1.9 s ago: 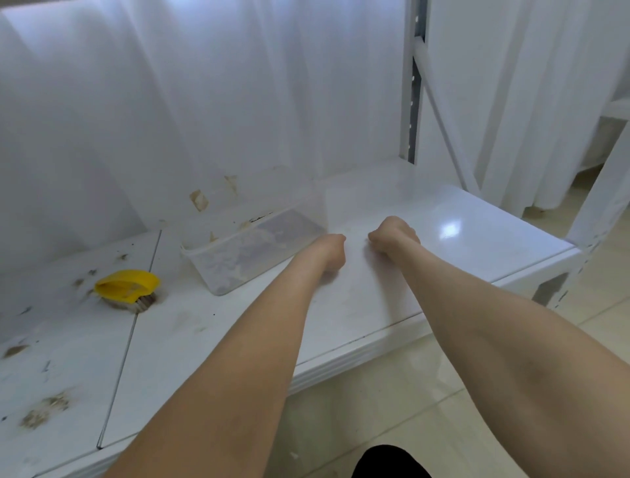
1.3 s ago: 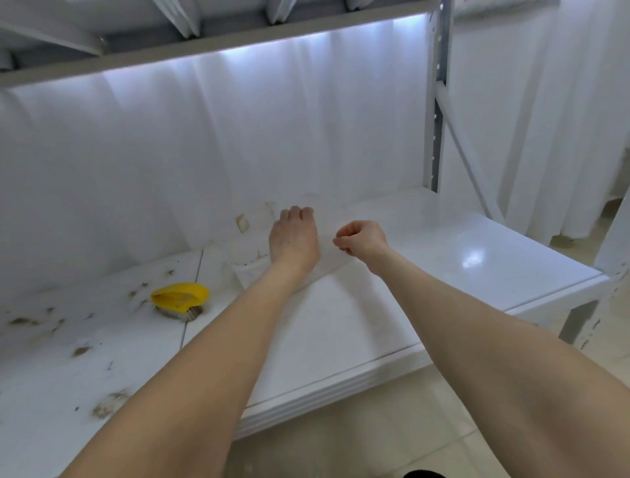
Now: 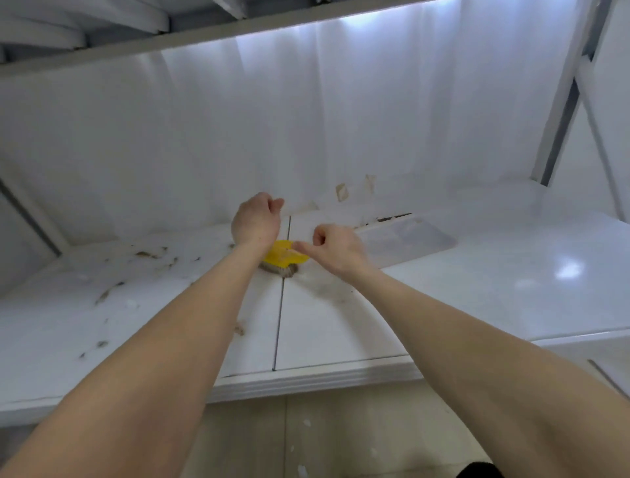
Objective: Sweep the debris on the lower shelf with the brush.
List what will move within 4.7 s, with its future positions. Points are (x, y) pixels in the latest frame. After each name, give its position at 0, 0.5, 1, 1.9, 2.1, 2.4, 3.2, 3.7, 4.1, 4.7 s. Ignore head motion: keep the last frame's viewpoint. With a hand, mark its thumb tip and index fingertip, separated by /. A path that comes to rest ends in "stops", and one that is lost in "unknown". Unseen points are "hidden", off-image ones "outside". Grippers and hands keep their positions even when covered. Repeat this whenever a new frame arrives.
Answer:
yellow scrub brush: (283, 256) (260, 256) (318, 241) (240, 234) (287, 221) (277, 222) (222, 249) (203, 261) (256, 248) (264, 267)
brown dirt and paper debris: (157, 271) (157, 271) (157, 271) (157, 271) (157, 271) (157, 271) (224, 268) (196, 286) stops
left hand: (274, 198)/(270, 209) (199, 292)/(199, 301) (194, 283)/(198, 284) (226, 288)/(214, 279) (228, 288)/(216, 273) (229, 287)/(215, 268) (225, 285)/(213, 270) (176, 267)/(175, 275) (183, 268)/(172, 283) (180, 287)/(181, 291)
right hand: (294, 242)/(319, 249) (269, 260)/(276, 248) (322, 245)/(337, 238) (249, 228)/(254, 230) (287, 219)/(300, 223) (277, 224)/(291, 223) (235, 256)/(240, 251) (221, 267)/(221, 266) (268, 253)/(275, 248) (269, 269)/(272, 266)

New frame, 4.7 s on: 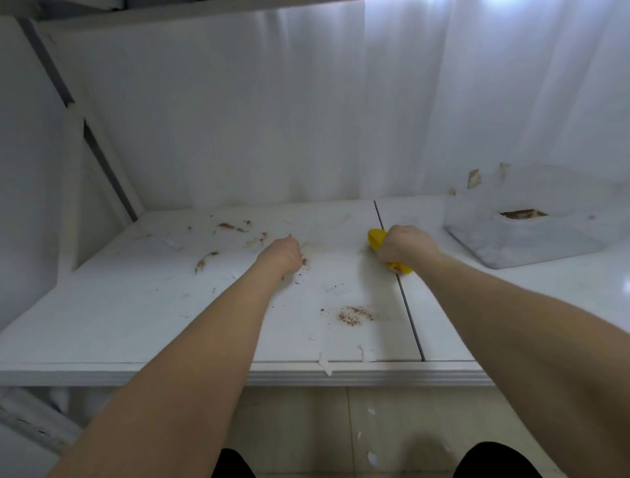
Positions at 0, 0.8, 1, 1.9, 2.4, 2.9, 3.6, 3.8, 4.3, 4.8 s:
yellow scrub brush: (387, 250) (393, 258) (380, 254) (387, 307) (378, 272) (348, 250) (327, 236) (278, 246) (353, 210) (277, 225)
brown dirt and paper debris: (303, 266) (303, 266) (303, 266) (341, 308) (298, 279) (298, 279) (298, 279) (289, 282) (285, 269) (285, 269)
left hand: (290, 262)/(288, 267) (326, 249)/(328, 250) (347, 247)/(346, 248) (310, 290)/(309, 293) (293, 285)/(296, 286) (286, 280)/(295, 286) (250, 267)/(256, 275) (254, 262)/(257, 265) (263, 250)/(266, 252) (268, 251)/(267, 252)
right hand: (392, 253)/(393, 250) (397, 263)/(404, 262) (390, 264)/(394, 259) (374, 303)/(381, 304) (374, 270)/(377, 269) (349, 253)/(354, 254) (334, 244)/(339, 239) (286, 263)/(292, 245) (353, 213)/(365, 213) (288, 225)/(289, 225)

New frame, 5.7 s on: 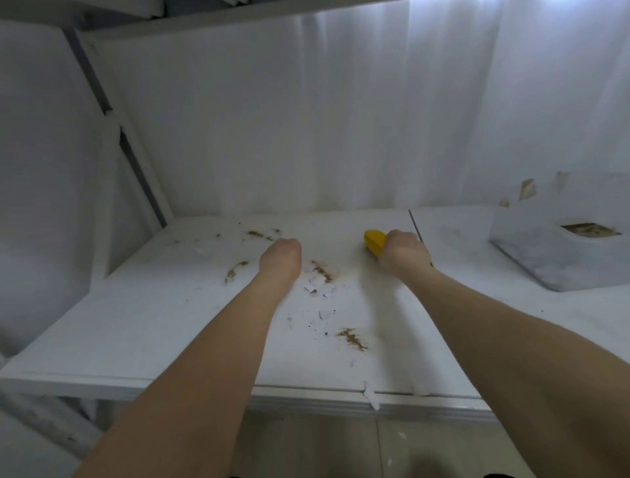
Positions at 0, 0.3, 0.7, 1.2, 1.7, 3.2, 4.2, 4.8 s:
yellow scrub brush: (377, 243) (328, 253) (273, 245) (90, 297) (235, 265) (271, 285) (140, 253) (232, 236)
left hand: (286, 265)/(291, 260) (301, 261)/(299, 264) (279, 234)/(282, 244) (75, 296)/(77, 310) (219, 269)/(220, 274) (263, 284)/(268, 291) (134, 255)/(140, 265) (227, 237)/(229, 243)
right hand: (387, 244)/(395, 243) (341, 266)/(343, 259) (264, 263)/(273, 248) (173, 287)/(173, 271) (254, 259)/(254, 246) (276, 254)/(273, 240) (217, 269)/(219, 259) (245, 257)/(250, 246)

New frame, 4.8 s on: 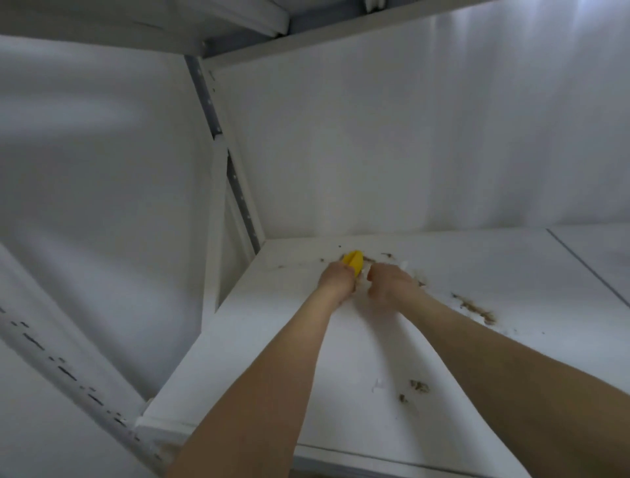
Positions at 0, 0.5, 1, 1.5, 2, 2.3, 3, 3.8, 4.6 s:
yellow scrub brush: (352, 263) (245, 267) (344, 260) (318, 243) (376, 263) (323, 255) (323, 270) (394, 278) (392, 243)
brown dirt and paper debris: (471, 309) (471, 309) (471, 309) (471, 309) (413, 300) (418, 307) (418, 307) (425, 313) (447, 314)
left hand: (350, 265)/(346, 271) (248, 273)/(248, 276) (331, 253)/(338, 264) (319, 238)/(324, 254) (363, 251)/(367, 261) (316, 259)/(316, 270) (319, 272)/(321, 286) (380, 278)/(388, 295) (380, 251)/(395, 253)
right hand: (373, 288)/(372, 275) (352, 303)/(349, 294) (367, 275)/(363, 272) (386, 275)/(380, 264) (412, 257)/(405, 247) (405, 268)/(400, 256) (412, 267)/(405, 254) (424, 269)/(413, 256) (452, 275)/(447, 269)

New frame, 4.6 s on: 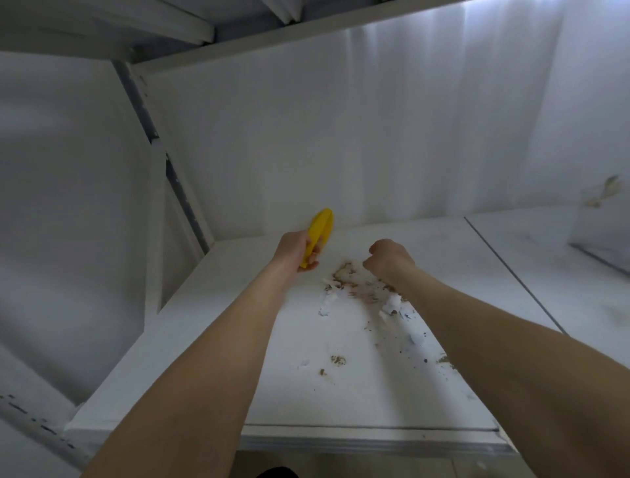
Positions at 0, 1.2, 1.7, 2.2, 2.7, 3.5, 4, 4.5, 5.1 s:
yellow scrub brush: (318, 235) (356, 223) (380, 253) (347, 262) (297, 272) (344, 283) (322, 263) (367, 247) (376, 260)
brown dirt and paper debris: (374, 298) (374, 298) (375, 295) (376, 303) (380, 304) (389, 310) (397, 308) (397, 308) (388, 309)
left hand: (308, 243)/(320, 243) (340, 222)/(343, 225) (363, 239)/(368, 242) (336, 264)/(334, 276) (294, 276)/(296, 290) (343, 290)/(341, 303) (328, 266)/(320, 283) (358, 251)/(370, 264) (372, 262)/(385, 273)
right hand: (373, 261)/(372, 256) (415, 260)/(409, 265) (434, 250)/(441, 240) (415, 273)/(417, 263) (427, 280)/(426, 266) (418, 284)/(417, 268) (449, 279)/(449, 264) (449, 267)/(447, 255) (451, 267)/(444, 251)

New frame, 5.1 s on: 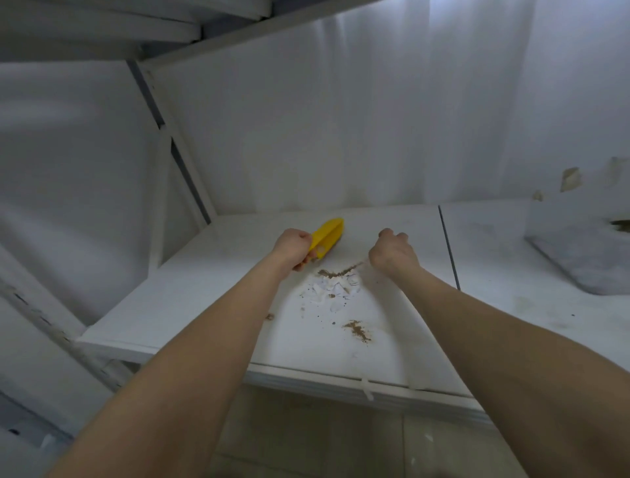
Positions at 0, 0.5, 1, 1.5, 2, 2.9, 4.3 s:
yellow scrub brush: (326, 239) (364, 254) (377, 242) stops
clear plastic container: (583, 229) (583, 229) (583, 229) (583, 229) (583, 229) (583, 229) (573, 216)
small brownish tape scrap: (304, 248) (304, 248) (302, 248) (310, 247) (306, 246) (418, 208) hidden
left hand: (309, 239)/(316, 249) (368, 240)/(378, 233) (295, 244)/(291, 245) (307, 244)/(301, 245) (297, 244)/(296, 254) (425, 215)/(421, 203) (480, 216)/(482, 197)
right hand: (384, 250)/(387, 235) (371, 220)/(367, 218) (313, 254)/(317, 246) (325, 248)/(327, 243) (325, 252)/(326, 246) (428, 206)/(425, 212) (527, 214)/(522, 212)

